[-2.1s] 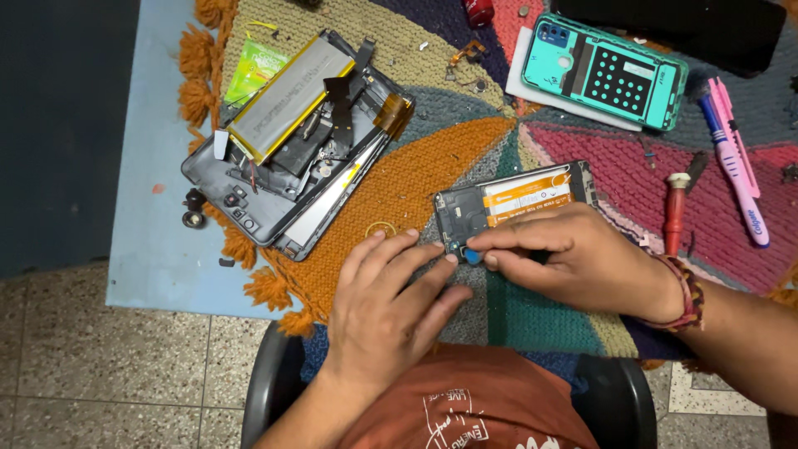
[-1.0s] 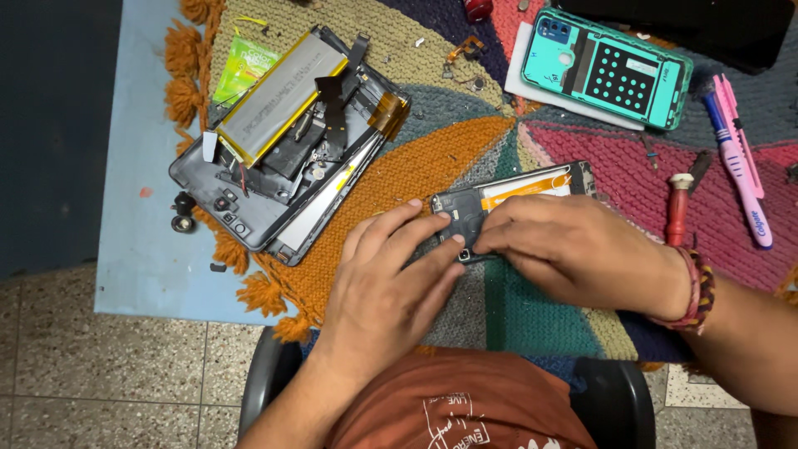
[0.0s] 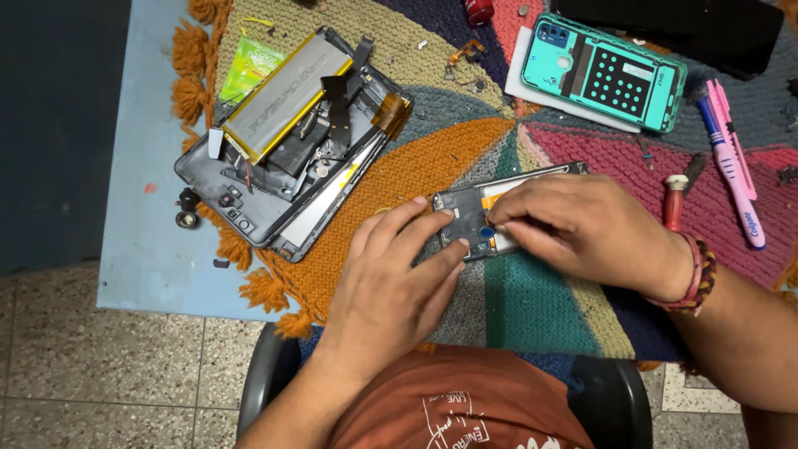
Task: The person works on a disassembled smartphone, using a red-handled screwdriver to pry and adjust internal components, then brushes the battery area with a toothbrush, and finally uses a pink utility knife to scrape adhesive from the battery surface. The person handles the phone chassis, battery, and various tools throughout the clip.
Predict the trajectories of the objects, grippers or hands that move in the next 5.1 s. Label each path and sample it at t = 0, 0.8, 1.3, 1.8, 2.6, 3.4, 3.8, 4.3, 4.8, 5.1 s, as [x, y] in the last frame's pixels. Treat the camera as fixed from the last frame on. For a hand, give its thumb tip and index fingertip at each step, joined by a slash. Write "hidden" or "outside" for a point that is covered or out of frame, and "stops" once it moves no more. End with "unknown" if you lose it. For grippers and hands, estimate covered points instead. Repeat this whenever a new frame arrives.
left hand: [458, 273]/[463, 246] [467, 279]/[468, 231] stops
right hand: [505, 235]/[503, 218] [489, 257]/[496, 241] [509, 254]/[501, 241] [507, 265]/[492, 250] [497, 278]/[495, 254] [499, 276]/[495, 259] [499, 275]/[493, 258] [506, 276]/[494, 256] [499, 277]/[493, 258] [492, 277]/[494, 260]

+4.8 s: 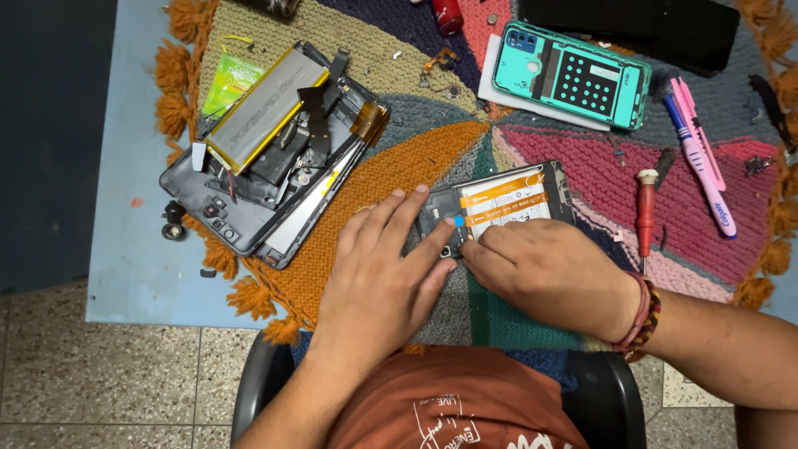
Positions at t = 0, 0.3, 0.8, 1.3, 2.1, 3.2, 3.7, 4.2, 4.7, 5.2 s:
right hand: [481, 272]/[474, 254] [475, 273]/[476, 256] [473, 275]/[471, 254] [473, 273]/[470, 250] [582, 161]/[591, 143] [628, 155]/[641, 145] [600, 130]/[613, 123] [597, 117]/[604, 115] [604, 136]/[595, 147] [619, 67]/[626, 73]

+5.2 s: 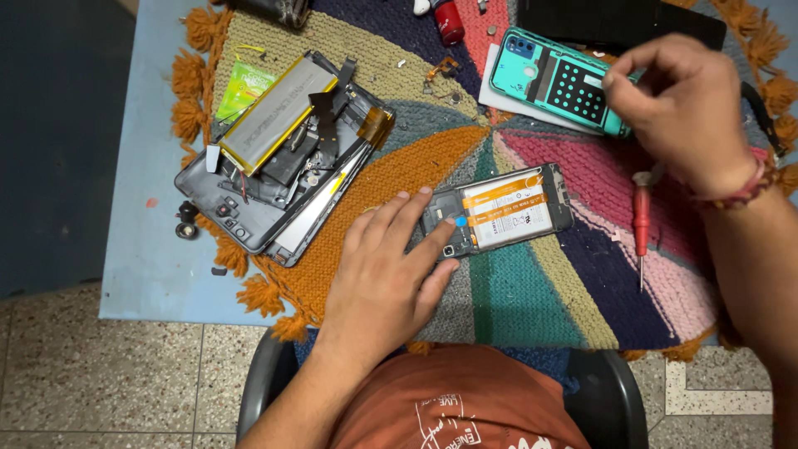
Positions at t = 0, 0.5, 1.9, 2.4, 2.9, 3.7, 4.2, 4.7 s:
teal phone back cover: [565, 82] [564, 83] [562, 95] stops
right hand: [612, 77]/[618, 83] [584, 51]/[586, 51] [558, 62]/[568, 59] [561, 71]/[563, 60] [561, 71]/[559, 63] [567, 69]/[562, 62] [569, 64]/[564, 59] [569, 62]/[562, 57]

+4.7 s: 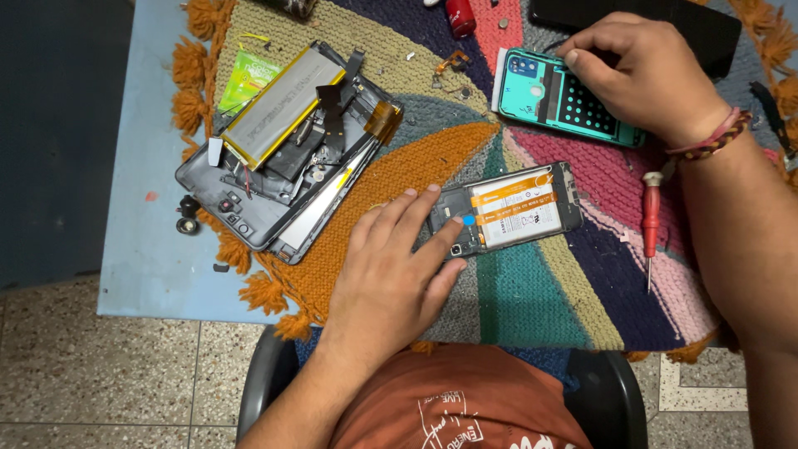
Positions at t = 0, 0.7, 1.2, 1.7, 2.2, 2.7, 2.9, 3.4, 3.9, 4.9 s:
teal phone back cover: [572, 97] [572, 97] [572, 98] [573, 97] [600, 86] stops
small orange flex cable: [451, 61] [451, 61] [451, 61] [451, 61] [451, 61] [451, 61] [451, 61] [449, 69] [453, 84] [491, 215]
left hand: [459, 268]/[454, 220] [459, 268]/[453, 221] [459, 268]/[453, 221] [460, 268]/[454, 220] [458, 267]/[453, 220] [458, 266]/[455, 220] [457, 266]/[454, 220] [457, 269]/[454, 224] [456, 269]/[449, 222] [476, 259]/[478, 215]
right hand: [577, 60]/[570, 55] [566, 71]/[568, 59] [573, 63]/[572, 59] [572, 66]/[571, 58] [565, 114]/[554, 99] [508, 252]/[493, 220] [509, 224]/[502, 202] [475, 89]/[477, 75] [468, 99]/[468, 87] [542, 221]/[541, 203]

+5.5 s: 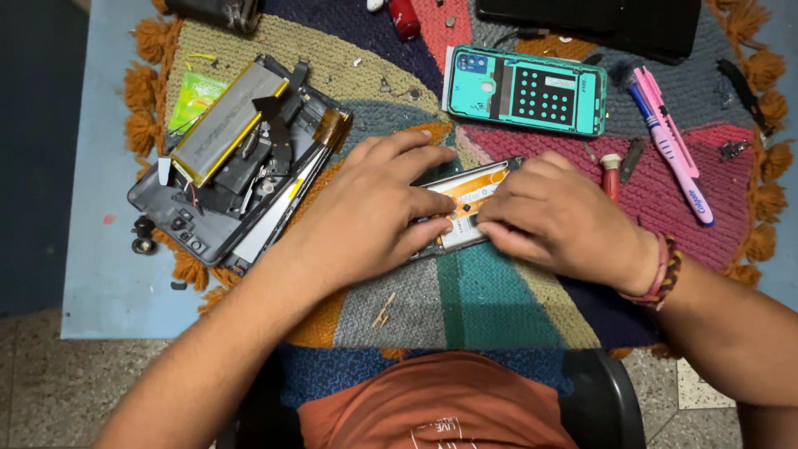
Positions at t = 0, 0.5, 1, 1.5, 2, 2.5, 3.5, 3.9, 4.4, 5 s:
opened phone chassis with battery: [461, 210] [476, 199] [475, 196] [475, 195] [475, 194] [478, 189] [473, 187] [473, 194] stops
small orange flex cable: [459, 207] [467, 192] [468, 185] [470, 186] [468, 187] [476, 183] [473, 180] [476, 190] stops
red-handled screwdriver: [611, 182] [611, 182] [614, 194] [617, 145] [599, 156] [575, 194] stops
left hand: [442, 233]/[447, 210] [444, 215]/[446, 195] [445, 216]/[453, 195] [445, 223]/[462, 195] [447, 227]/[464, 189] [451, 230]/[468, 197] [448, 229]/[469, 188] [448, 233]/[469, 199] [450, 238]/[473, 203] [445, 245]/[474, 201]
right hand: [485, 234]/[488, 219] [595, 136]/[595, 120] [621, 158]/[635, 156] [628, 164]/[646, 113] [592, 181]/[609, 170] [537, 240]/[571, 226] [528, 226]/[549, 213] [522, 223]/[541, 218] stops

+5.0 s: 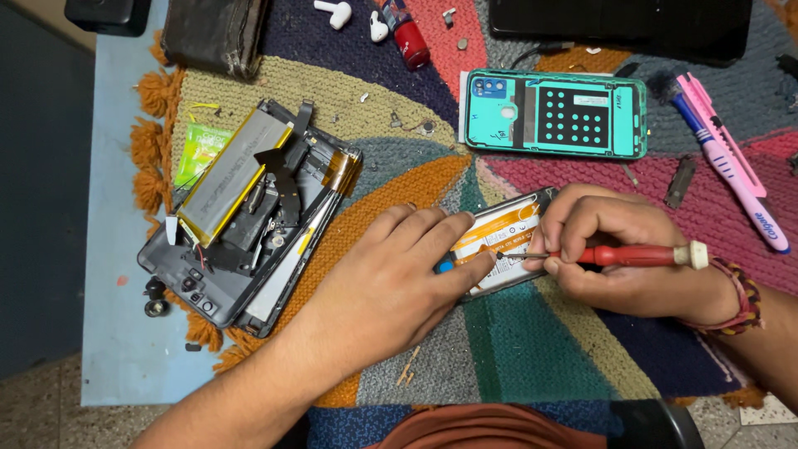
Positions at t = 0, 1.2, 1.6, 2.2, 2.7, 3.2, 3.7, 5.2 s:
small orange flex cable: [493, 254] [490, 253] [489, 254] [491, 256] [490, 259] [487, 260] [483, 253] [486, 271]
red-handled screwdriver: [608, 256] [606, 252] [603, 252] [604, 254] [600, 256] [596, 255] [595, 256] [607, 283]
left hand: [459, 304]/[489, 256] [457, 298]/[485, 258] [458, 299]/[485, 257] [457, 304]/[487, 262] [460, 301]/[483, 268] [459, 302]/[481, 269] [459, 298]/[479, 256] [454, 289]/[467, 257]
right hand: [552, 266]/[576, 266] [549, 264]/[574, 261] [544, 266]/[566, 262] [548, 269]/[564, 266] [545, 271]/[565, 268] [541, 271]/[562, 266] [542, 268]/[558, 262] [538, 274]/[545, 244]

